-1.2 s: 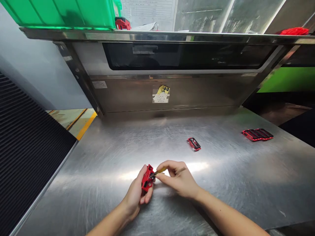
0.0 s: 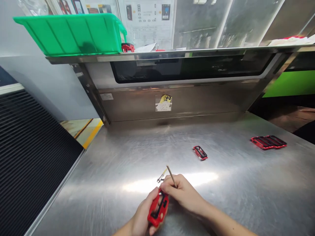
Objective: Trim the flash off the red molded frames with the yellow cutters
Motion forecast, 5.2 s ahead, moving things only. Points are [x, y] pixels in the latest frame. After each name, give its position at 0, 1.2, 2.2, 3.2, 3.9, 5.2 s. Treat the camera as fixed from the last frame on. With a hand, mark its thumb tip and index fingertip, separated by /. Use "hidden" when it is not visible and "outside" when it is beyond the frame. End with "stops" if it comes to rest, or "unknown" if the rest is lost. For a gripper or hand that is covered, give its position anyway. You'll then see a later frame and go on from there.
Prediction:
red and black molded frame: [158, 207] [151, 199] [152, 186] [160, 180] [153, 186] [156, 182]
thin wooden stick: [172, 177] [174, 180] hidden [184, 173] [174, 175] [182, 202]
left hand: [158, 186]/[161, 217] [155, 183]/[156, 212] [158, 191]/[152, 175] [150, 194]/[155, 188] [145, 183]/[149, 195] [150, 182]/[156, 176]
right hand: [158, 184]/[168, 201] [160, 184]/[162, 201] [160, 189]/[158, 188] [167, 175]/[162, 181] [159, 181]/[161, 206] [157, 192]/[163, 199]

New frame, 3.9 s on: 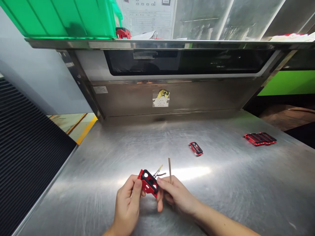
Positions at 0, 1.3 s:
thin wooden stick: [170, 172] [178, 198]
left hand: [141, 180]/[145, 191] [146, 179]/[152, 172]
right hand: [155, 178]/[157, 202] [153, 189]/[159, 195]

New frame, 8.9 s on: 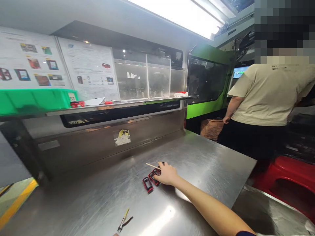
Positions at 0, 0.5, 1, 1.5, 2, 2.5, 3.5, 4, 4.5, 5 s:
red and black molded frame: [148, 184] [143, 186] [122, 213] outside outside outside outside outside outside outside
thin wooden stick: [154, 167] [134, 188] [132, 195] [132, 223] [135, 231] [138, 218] [136, 223] [144, 212] [143, 205] [137, 207]
right hand: [154, 177]/[158, 167] [142, 191]/[145, 189] [123, 220]/[126, 225] outside outside outside outside outside [121, 232]/outside [119, 228]/outside

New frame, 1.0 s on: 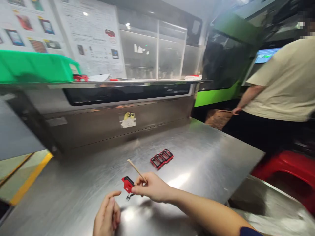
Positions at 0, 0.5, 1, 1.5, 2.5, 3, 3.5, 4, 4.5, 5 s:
red and black molded frame: [128, 185] [125, 215] [126, 222] [128, 223] [127, 219] [130, 207] [131, 208] [129, 213] [131, 213] [129, 219]
thin wooden stick: [138, 172] [140, 194] [143, 201] [145, 191] [143, 194] [151, 186] [150, 181] [144, 182] [140, 183] [143, 183]
left hand: [115, 197]/[121, 196] [117, 205]/[125, 220] [118, 205]/[127, 210] [124, 216]/[131, 220] [128, 204]/[128, 235] [119, 207]/[121, 226] [123, 211]/[130, 218] [121, 200]/[128, 219] [123, 201]/[134, 212] [123, 198]/[133, 224]
right hand: [131, 191]/[133, 195] [126, 231]/[132, 226] outside/[128, 235] [128, 213]/[132, 225] [126, 212]/[128, 224] [129, 209]/[134, 217] [130, 201]/[136, 213] [128, 197]/[127, 206] [129, 194]/[132, 211] [128, 199]/[136, 214]

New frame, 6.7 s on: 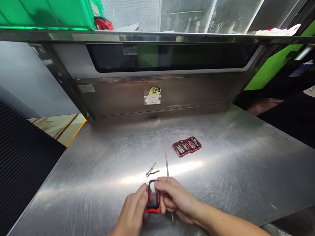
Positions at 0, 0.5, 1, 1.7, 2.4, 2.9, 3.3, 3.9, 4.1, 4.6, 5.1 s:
red and black molded frame: [154, 196] [155, 196] [152, 193] [139, 185] [146, 195] [139, 186] [129, 182] [138, 193] [138, 192] [137, 189] [139, 190]
yellow-handled cutters: [152, 170] [152, 170] [152, 170] [152, 170] [152, 170] [151, 172] [156, 171] [153, 184] [152, 184] [150, 203] [149, 189]
thin wooden stick: [169, 185] [173, 174] [185, 191] [153, 173] [160, 186] [163, 169] [155, 168] [171, 174] [171, 177] [170, 222] [179, 200]
left hand: [149, 190]/[152, 208] [166, 216]/[163, 198] [157, 201]/[156, 190] [139, 176]/[145, 189] [145, 181]/[152, 211] [142, 185]/[144, 176] [127, 169]/[136, 181] [139, 175]/[149, 190] [140, 176]/[148, 192] [137, 173]/[144, 188] [136, 173]/[144, 202]
right hand: [154, 183]/[158, 196] [154, 186]/[155, 194] [154, 204]/[156, 202] [159, 173]/[152, 160] [150, 182]/[148, 187] [157, 169]/[153, 172] [159, 175]/[155, 169] [155, 189]/[151, 178] [152, 191]/[149, 176] [151, 216]/[144, 193] [151, 204]/[149, 181]

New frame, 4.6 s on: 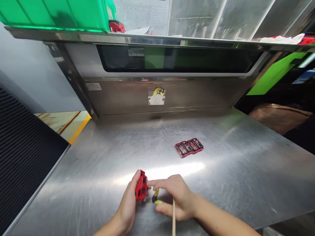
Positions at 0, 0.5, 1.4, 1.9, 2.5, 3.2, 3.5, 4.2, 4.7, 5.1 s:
yellow-handled cutters: [156, 197] [155, 184] [149, 193] [150, 191] [152, 192] [151, 190] [152, 187] [151, 192] stops
thin wooden stick: [174, 216] [182, 197] [166, 217] [171, 219] [179, 212] [175, 210] [175, 211] [174, 215] [171, 215] [169, 219]
left hand: [141, 170]/[147, 184] [141, 170]/[147, 198] [146, 172]/[146, 191] [145, 171]/[146, 193] [144, 171]/[148, 193] [145, 171]/[147, 193] [144, 171]/[148, 192] [144, 170]/[148, 193] [145, 171]/[148, 192] [146, 172]/[147, 191]
right hand: [156, 211]/[148, 189] [156, 198]/[153, 178] [147, 207]/[145, 193] [147, 199]/[144, 200] [150, 204]/[148, 190] [149, 197]/[147, 190] [151, 189]/[150, 186] [148, 205]/[146, 193] [147, 203]/[146, 196] [147, 200]/[145, 194]

